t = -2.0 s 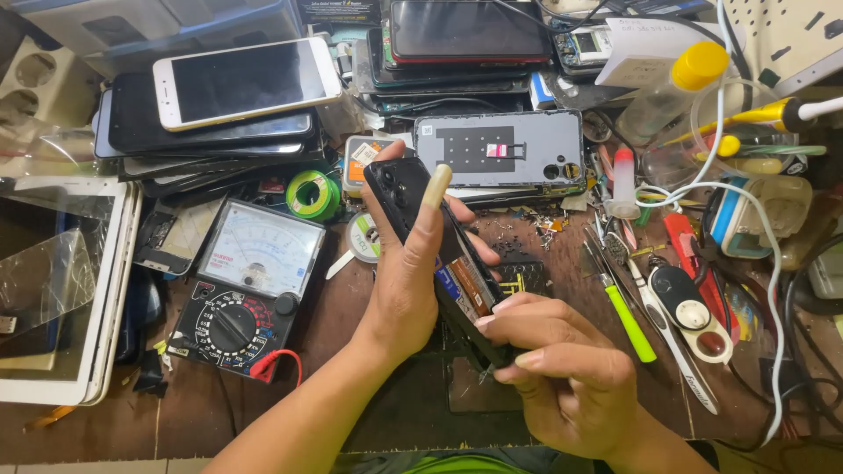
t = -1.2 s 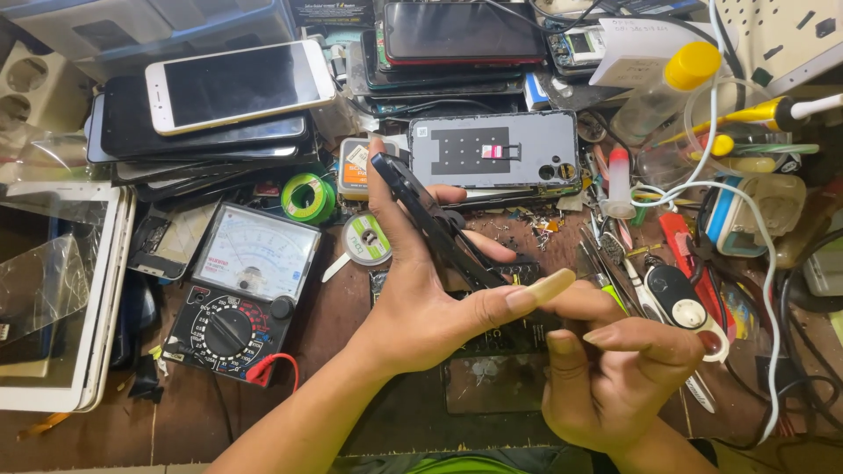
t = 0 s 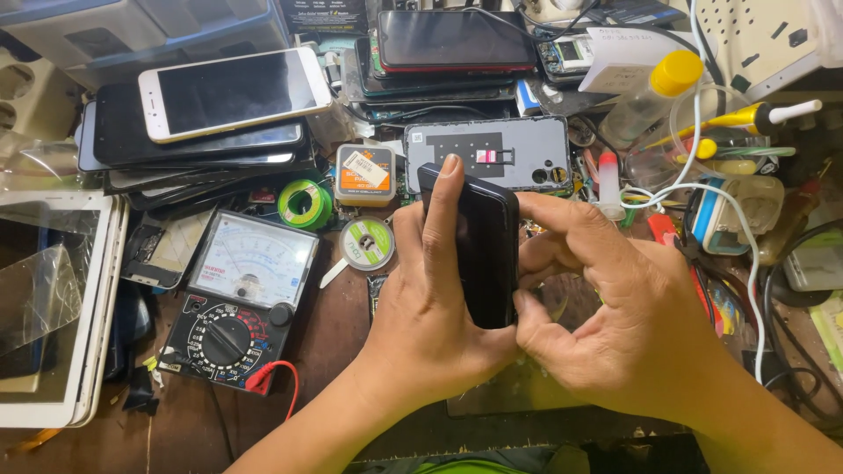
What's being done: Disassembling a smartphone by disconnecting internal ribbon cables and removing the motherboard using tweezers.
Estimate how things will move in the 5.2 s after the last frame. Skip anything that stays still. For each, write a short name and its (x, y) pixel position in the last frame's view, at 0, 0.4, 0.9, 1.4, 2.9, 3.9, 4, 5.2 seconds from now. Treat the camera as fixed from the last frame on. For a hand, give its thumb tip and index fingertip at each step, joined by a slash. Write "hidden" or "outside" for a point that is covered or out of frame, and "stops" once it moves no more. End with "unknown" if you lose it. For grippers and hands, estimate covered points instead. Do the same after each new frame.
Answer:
black smartphone with exposed battery: (479, 250) (486, 254) (486, 256) (490, 261) (499, 273) (500, 279) (504, 284) (499, 274)
left hand: (523, 311)/(441, 168) (520, 304)/(458, 173) (519, 310)/(458, 175) (521, 323)/(465, 182) (528, 341)/(483, 197) (434, 223)/(503, 224) (441, 224)/(499, 224) (389, 219)/(498, 202)
right hand: (529, 301)/(519, 202) (536, 298)/(533, 201) (537, 298)/(528, 204) (543, 288)/(534, 223) (558, 261)/(560, 257) (510, 225)/(513, 165) (508, 226)/(508, 168) (516, 210)/(498, 184)

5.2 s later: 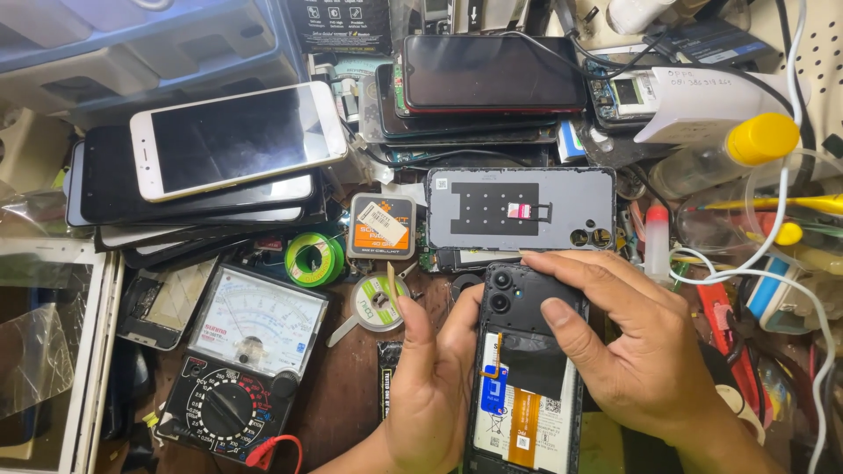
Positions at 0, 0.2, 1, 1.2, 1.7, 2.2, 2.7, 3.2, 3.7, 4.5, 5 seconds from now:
black smartphone with exposed battery: (527, 375) (527, 378) (511, 360) (466, 319) outside (539, 415) (506, 368) (479, 359) (459, 368) (456, 352) (442, 343)
left hand: (405, 299)/(529, 278) (405, 300)/(530, 283) (376, 316)/(481, 248) (323, 358)/(413, 241) (431, 321)/(548, 299) outside/(515, 262) (545, 380)/(483, 273) (524, 369)/(445, 279) (491, 361)/(423, 291) (458, 324)/(424, 285) (409, 314)/(403, 266)
right hand: (551, 301)/(532, 261) (574, 293)/(532, 263) (568, 322)/(572, 262) (510, 373)/(523, 330) (625, 445)/(603, 431) (620, 383)/(632, 286) (554, 407)/(545, 321) (546, 416)/(527, 343) (521, 439)/(495, 410) (520, 451)/(492, 399) (511, 441)/(499, 388)

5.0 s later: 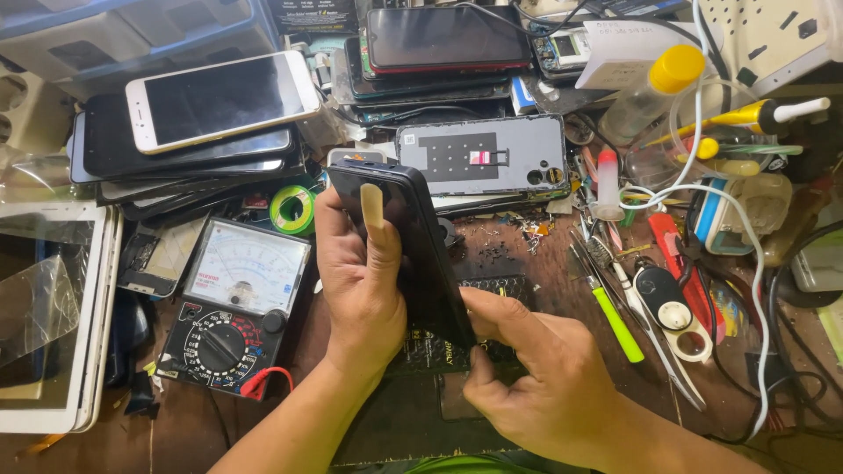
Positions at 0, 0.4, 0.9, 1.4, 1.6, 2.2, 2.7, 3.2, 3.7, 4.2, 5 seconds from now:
black smartphone with exposed battery: (411, 255) (408, 256) (391, 271) (386, 273) (389, 277) (392, 287) (388, 292) (388, 293) (396, 289) (417, 296) (431, 316)
left hand: (376, 217)/(373, 190) (492, 262)/(372, 179) (435, 238)/(378, 191) (377, 228)/(377, 196) (377, 231)/(399, 219) (362, 256)/(405, 220) (355, 260)/(408, 221) (344, 257)/(409, 222) (348, 240)/(440, 228) (362, 241)/(468, 201) (386, 223)/(402, 201)
right hand: (482, 350)/(465, 293) (488, 349)/(467, 317) (474, 361)/(453, 306) (457, 366)/(469, 347) (461, 366)/(474, 344) (454, 400)/(479, 394) (468, 413)/(465, 411) (478, 409)/(485, 402) (444, 448)/(455, 380) (466, 467)/(474, 380) (505, 403)/(496, 385)

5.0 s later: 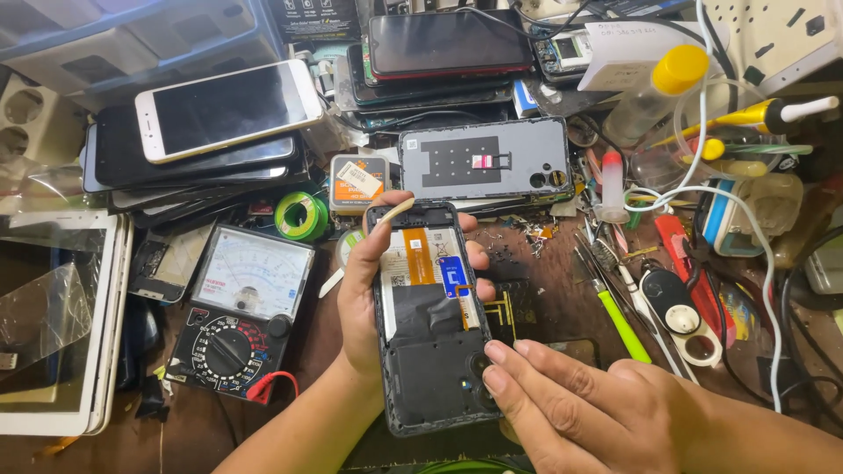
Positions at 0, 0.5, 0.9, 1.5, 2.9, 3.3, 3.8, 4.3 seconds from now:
black smartphone with exposed battery: (432, 317) (415, 306) (414, 258) (418, 259) (420, 259) (419, 260) (422, 260) (426, 264)
left hand: (387, 226)/(403, 203) (366, 222)/(396, 154) (363, 199)/(346, 115) (363, 190)/(382, 137) (365, 185)/(384, 145) (356, 188)/(383, 146) (355, 190)/(382, 150) (353, 193)/(397, 147)
right hand: (506, 405)/(497, 386) (523, 425)/(546, 430) (486, 361)/(516, 306) (478, 358)/(513, 300) (516, 344)/(512, 297) (498, 356)/(508, 297) (474, 366)/(512, 295) (474, 371)/(512, 302)

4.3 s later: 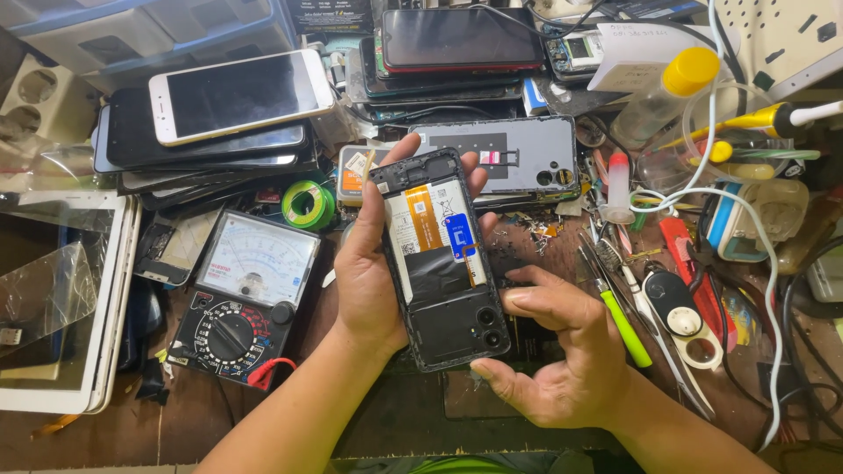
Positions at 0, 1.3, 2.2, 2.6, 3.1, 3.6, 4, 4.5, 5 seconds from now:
black smartphone with exposed battery: (441, 259) (430, 259) (440, 257) (443, 256) (451, 257) (438, 258) (433, 261) (440, 257) (408, 255)
left hand: (373, 185)/(416, 142) (330, 210)/(365, 142) (487, 240)/(372, 147) (495, 243)/(377, 146) (503, 257)/(392, 156) (479, 252)/(378, 149) (486, 272)/(387, 158) (491, 271)/(394, 162) (410, 226)/(351, 160)
right hand: (484, 368)/(525, 300) (501, 359)/(527, 292) (512, 340)/(506, 293) (510, 346)/(529, 302) (526, 340)/(555, 324) (520, 351)/(545, 299) (487, 355)/(495, 283) (504, 345)/(522, 286) (511, 335)/(480, 295)

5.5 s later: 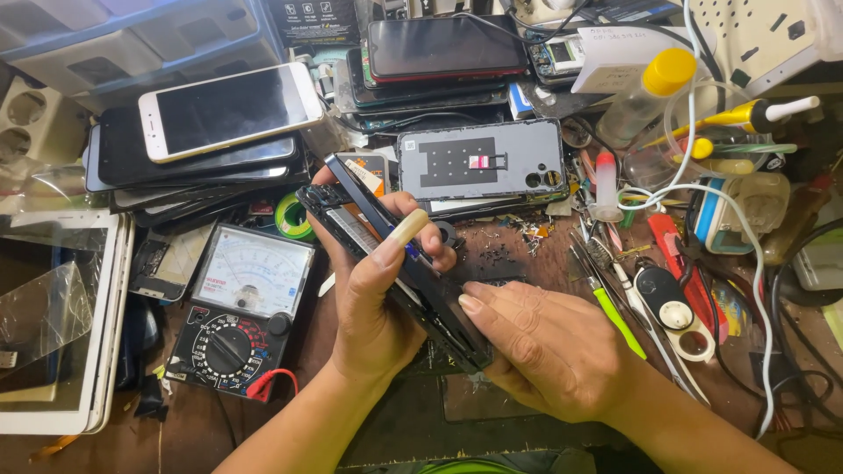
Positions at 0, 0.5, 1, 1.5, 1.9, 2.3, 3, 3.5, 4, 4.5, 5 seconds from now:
black smartphone with exposed battery: (402, 267) (402, 287) (401, 290) (402, 286) (414, 281) (418, 292) (444, 317) (460, 330) (482, 283) (458, 267) (456, 280)
left hand: (401, 246)/(336, 176) (371, 264)/(424, 239) (354, 250)/(412, 245) (354, 240)/(420, 248) (364, 248)/(432, 229) (475, 329)/(355, 261) (497, 355)/(413, 301) (300, 343)/(396, 186) (456, 245)/(526, 241) (398, 206)/(501, 250) (408, 206)/(505, 223)
right hand: (490, 347)/(473, 309) (486, 366)/(482, 345) (483, 401)/(462, 378) (461, 402)/(450, 388) (544, 341)/(529, 313) (490, 375)/(488, 294) (492, 370)/(497, 351) (539, 361)/(516, 337) (535, 299)/(523, 288) (509, 374)/(496, 335) (524, 319)/(534, 290)

